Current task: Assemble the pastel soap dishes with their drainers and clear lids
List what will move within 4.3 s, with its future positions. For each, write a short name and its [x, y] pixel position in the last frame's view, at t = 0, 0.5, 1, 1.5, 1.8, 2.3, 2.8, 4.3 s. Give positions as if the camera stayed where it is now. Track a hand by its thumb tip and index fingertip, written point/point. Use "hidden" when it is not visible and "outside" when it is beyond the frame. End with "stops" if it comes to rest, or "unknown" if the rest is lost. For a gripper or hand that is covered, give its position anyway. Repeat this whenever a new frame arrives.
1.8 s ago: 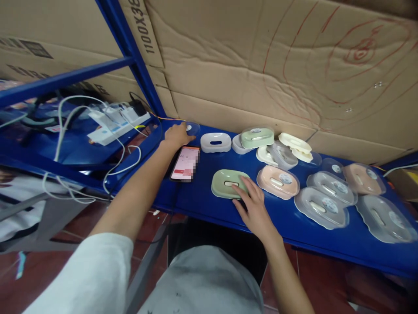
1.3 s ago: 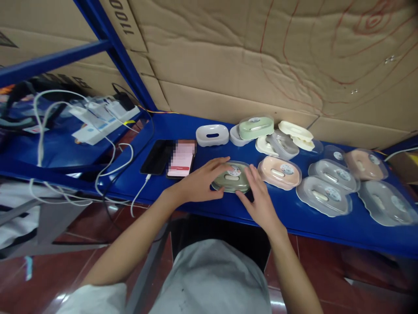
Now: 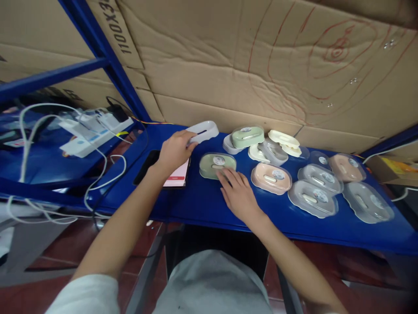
green soap dish: [217, 167] [208, 156] stops
clear lid with sticker: [218, 161] [209, 149] stops
lavender-gray slotted drainer: [202, 132] [221, 183] [217, 174] [236, 166] [241, 164] [226, 192] [225, 192] [226, 197]
cream soap dish base: [257, 153] [257, 153] [245, 158] [246, 177] [249, 178] [226, 191] [225, 192] hidden
left hand: [195, 143]/[196, 137] [211, 199]/[219, 193] [208, 193]/[211, 184] [236, 179]/[238, 173] [244, 182]/[246, 171] [214, 207]/[226, 201] [218, 207]/[225, 201] [221, 212]/[218, 187]
right hand: [224, 187]/[216, 173] [254, 173]/[246, 164] [247, 176]/[236, 169] [264, 193]/[250, 181] [261, 192]/[251, 182] [243, 206]/[236, 192] [268, 157]/[265, 150] [244, 206]/[244, 185]

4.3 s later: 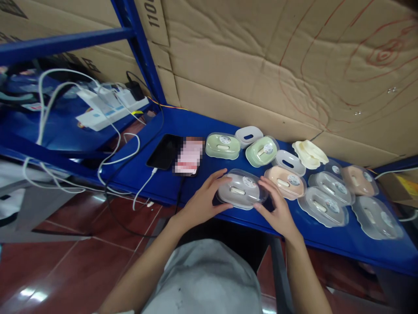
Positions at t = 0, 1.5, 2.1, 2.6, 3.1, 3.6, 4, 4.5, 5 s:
lavender-gray slotted drainer: [238, 192] [236, 195] [238, 192] [240, 192] [242, 189] [237, 181] [228, 154] [220, 135] [222, 139]
clear lid with sticker: [242, 186] [240, 186] [245, 183] [247, 183] [244, 179] [241, 170] [230, 143] [223, 125] [226, 129]
lavender-gray slotted drainer: [248, 136] [248, 136] [248, 136] [248, 136] [248, 136] [248, 136] [248, 136] [248, 136] [256, 130]
left hand: [230, 205]/[232, 180] [227, 208]/[230, 184] [230, 202]/[233, 178] [233, 206]/[235, 179] [230, 200]/[236, 176] [228, 186]/[231, 168] [218, 154]/[223, 143] [236, 143]/[245, 136] [250, 137]/[250, 137]
right hand: [254, 203]/[257, 182] [251, 210]/[241, 196] [249, 207]/[243, 191] [253, 206]/[246, 192] [252, 207]/[251, 188] [248, 199]/[249, 177] [263, 183]/[256, 163] [288, 152]/[280, 147] [286, 170]/[282, 164]

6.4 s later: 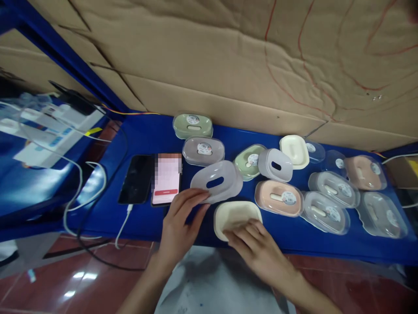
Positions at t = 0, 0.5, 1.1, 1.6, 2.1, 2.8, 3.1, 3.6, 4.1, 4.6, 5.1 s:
lavender-gray slotted drainer: [216, 181] [230, 205] [231, 205] [230, 195] [226, 196] [229, 197] [233, 201] [229, 206] [226, 206] stops
cream soap dish base: [236, 218] [232, 221] [231, 205] [229, 196] [226, 196] [228, 197] [232, 200] hidden hidden hidden hidden
clear lid with sticker: [314, 151] [314, 151] [314, 151] [314, 151] [314, 151] [283, 183] [266, 200] [230, 204] [227, 205] [226, 203] [223, 202]
lavender-gray slotted drainer: [275, 165] [275, 165] [275, 165] [271, 155] [261, 146] [247, 135] stops
left hand: [205, 204]/[209, 197] [217, 224]/[227, 218] [220, 224]/[229, 218] [219, 211]/[223, 204] [216, 212]/[217, 206] [216, 212]/[219, 208] [220, 215]/[222, 202] [218, 219]/[222, 194] [216, 221]/[219, 194] [218, 224]/[217, 192] [215, 220]/[212, 191]
right hand: [234, 243]/[224, 234] [254, 223]/[256, 205] [251, 220]/[240, 210] [277, 170]/[276, 159] [275, 158]/[267, 149] unknown

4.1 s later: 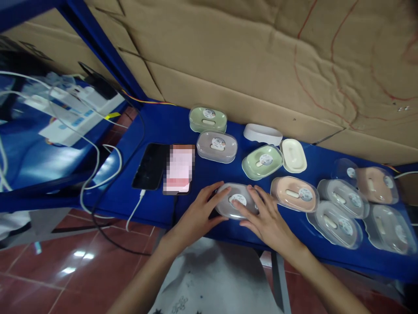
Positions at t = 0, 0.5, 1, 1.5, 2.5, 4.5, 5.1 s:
lavender-gray slotted drainer: [235, 201] [235, 200] [236, 199] [245, 130] [253, 134] stops
clear lid with sticker: [238, 200] [237, 197] [235, 196] [248, 123] [254, 128] stops
lavender-gray slotted drainer: [263, 134] [263, 134] [263, 134] [302, 157] [237, 192] [243, 195] [243, 200]
cream soap dish base: [294, 155] [294, 155] [294, 155] [294, 155] [294, 154] [242, 195] [242, 198]
clear lid with sticker: [347, 171] [347, 171] [347, 171] [347, 171] [347, 171] [347, 168] [293, 153]
left hand: [224, 214]/[231, 188] [226, 217]/[229, 186] [223, 213]/[225, 184] [239, 137]/[241, 111] [229, 209]/[237, 201] [232, 210]/[241, 203] [232, 213]/[240, 203]
right hand: [243, 219]/[233, 202] [244, 216]/[230, 201] [266, 157]/[264, 140] [311, 180]/[311, 164] [296, 166]/[300, 168] [332, 160]/[340, 166] [294, 165]/[297, 144]

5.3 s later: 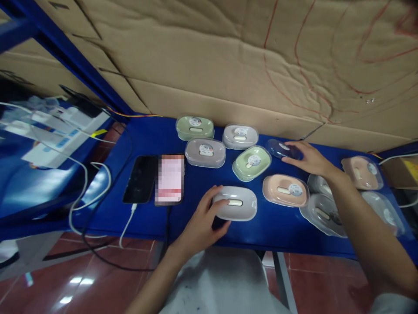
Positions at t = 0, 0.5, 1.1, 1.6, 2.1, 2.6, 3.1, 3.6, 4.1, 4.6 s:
clear lid with sticker: [206, 150] [206, 150] [206, 150] [206, 150] [206, 150] [206, 150] [206, 150] [206, 150] [206, 150] [210, 141]
clear lid with sticker: [283, 148] [238, 199] [235, 202] stops
pink soap dish with clear lid: [285, 190] [285, 190] [285, 190] [283, 168] [281, 154] stops
gray soap dish with clear lid: [385, 212] [385, 212] [385, 212] [385, 212] [385, 212] [385, 212] [385, 212] [356, 206] [317, 157] [304, 151]
left hand: [226, 217]/[230, 201] [227, 221]/[221, 188] [225, 222]/[226, 190] [207, 166]/[214, 143] [210, 164]/[215, 143] [211, 169]/[217, 147] [215, 171]/[220, 152] [214, 171]/[220, 152] [213, 159]/[213, 152] [212, 175]/[218, 165]
right hand: [283, 157]/[283, 144] [246, 223]/[245, 200] [250, 225]/[250, 205] [285, 180]/[283, 164] [330, 197]/[343, 177] [306, 191]/[307, 173] unknown

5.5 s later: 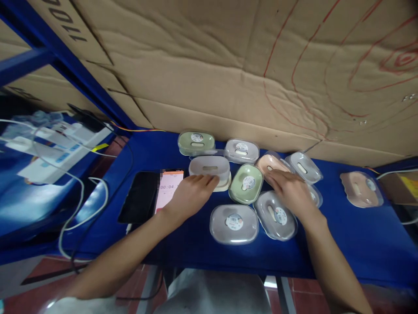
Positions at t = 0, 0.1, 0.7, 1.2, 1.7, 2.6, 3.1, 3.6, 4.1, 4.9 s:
green soap dish: [197, 145] [197, 145] [197, 145] [197, 145] [197, 145] [197, 145] [197, 145] [197, 145] [184, 142] [193, 148]
clear lid with sticker: [197, 138] [197, 138] [197, 138] [197, 138] [197, 138] [197, 138] [197, 138] [197, 138] [183, 135] [186, 139]
lavender-gray slotted drainer: [210, 168] [210, 168] [212, 172] [212, 164] [205, 160] stops
cream soap dish base: [223, 185] [223, 185] [221, 186] [223, 183] [228, 171] [230, 170] [224, 166] stops
clear lid with sticker: [208, 154] [205, 153] [207, 141] stops
green soap dish: [246, 184] [246, 184] [246, 184] [246, 184] [246, 184] [246, 188] [243, 180] [244, 183] [251, 182] [254, 189]
gray soap dish with clear lid: [304, 167] [304, 167] [307, 169] [307, 172] [304, 169] [313, 170] stops
left hand: [207, 182]/[215, 182] [209, 185]/[216, 184] [210, 195]/[216, 196] [207, 191]/[215, 189] [221, 187]/[225, 185] [221, 183]/[226, 183] [228, 192]/[231, 190] [222, 188]/[228, 185] [174, 154]/[176, 135] [182, 147]/[181, 146]
right hand: [270, 180]/[264, 172] [273, 179]/[266, 170] [307, 172]/[308, 170] [315, 171]/[311, 174] [298, 173]/[295, 170] [265, 189]/[250, 178] [250, 190]/[241, 172] [250, 199]/[238, 189] [264, 180]/[251, 171] [247, 164]/[238, 161]

